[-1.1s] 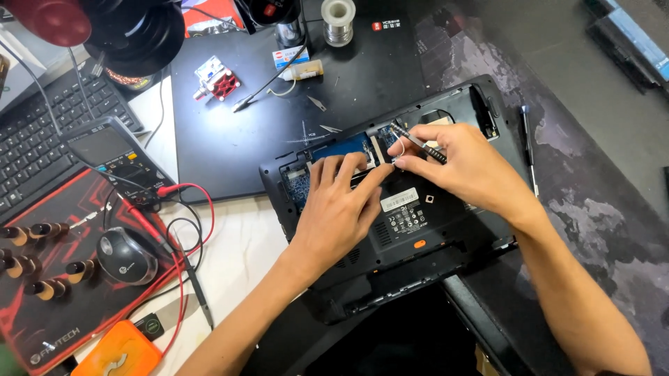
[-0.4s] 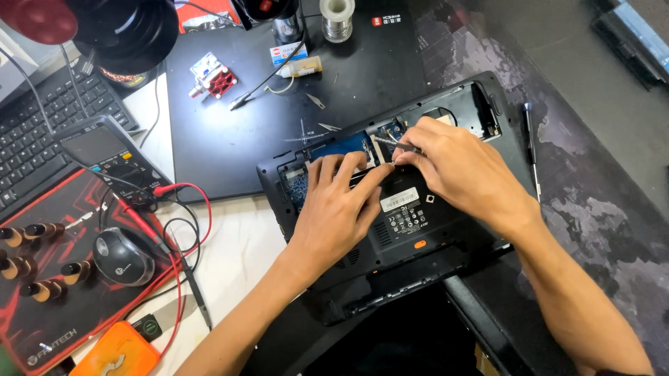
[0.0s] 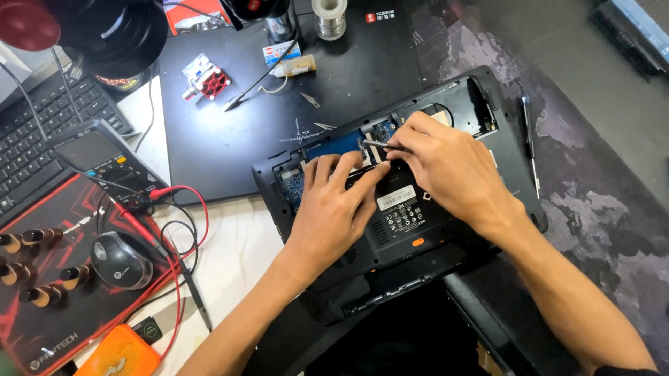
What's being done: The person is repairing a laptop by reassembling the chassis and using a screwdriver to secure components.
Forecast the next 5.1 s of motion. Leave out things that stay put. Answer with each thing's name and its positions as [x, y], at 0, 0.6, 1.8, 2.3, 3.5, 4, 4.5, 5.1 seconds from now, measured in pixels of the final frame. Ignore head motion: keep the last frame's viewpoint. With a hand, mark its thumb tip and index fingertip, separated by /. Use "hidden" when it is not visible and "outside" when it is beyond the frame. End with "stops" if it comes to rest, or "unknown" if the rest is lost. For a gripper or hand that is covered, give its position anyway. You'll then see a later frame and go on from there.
black-handled metal tweezers: [391, 147] [433, 130] [412, 129] [404, 134] [416, 131] [406, 136] [409, 128] [405, 134]
left hand: [370, 194]/[386, 165] [368, 196]/[387, 162] [378, 191]/[393, 152] [381, 194]/[395, 154] [376, 190]/[386, 159] stops
right hand: [398, 155]/[398, 145] [416, 140]/[416, 123] [393, 133]/[398, 123] [395, 140]/[396, 124] [400, 139]/[391, 123] [401, 144]/[389, 120] [398, 136]/[394, 118] [396, 142]/[398, 125]

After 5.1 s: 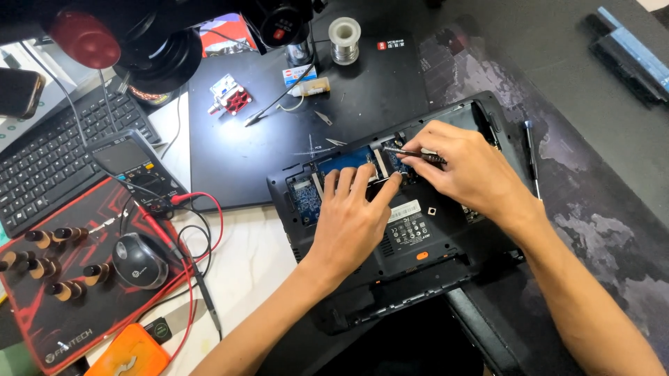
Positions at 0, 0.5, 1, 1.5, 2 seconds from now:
black-handled metal tweezers: [416, 155] [413, 159] [416, 148] [399, 144] [389, 139]

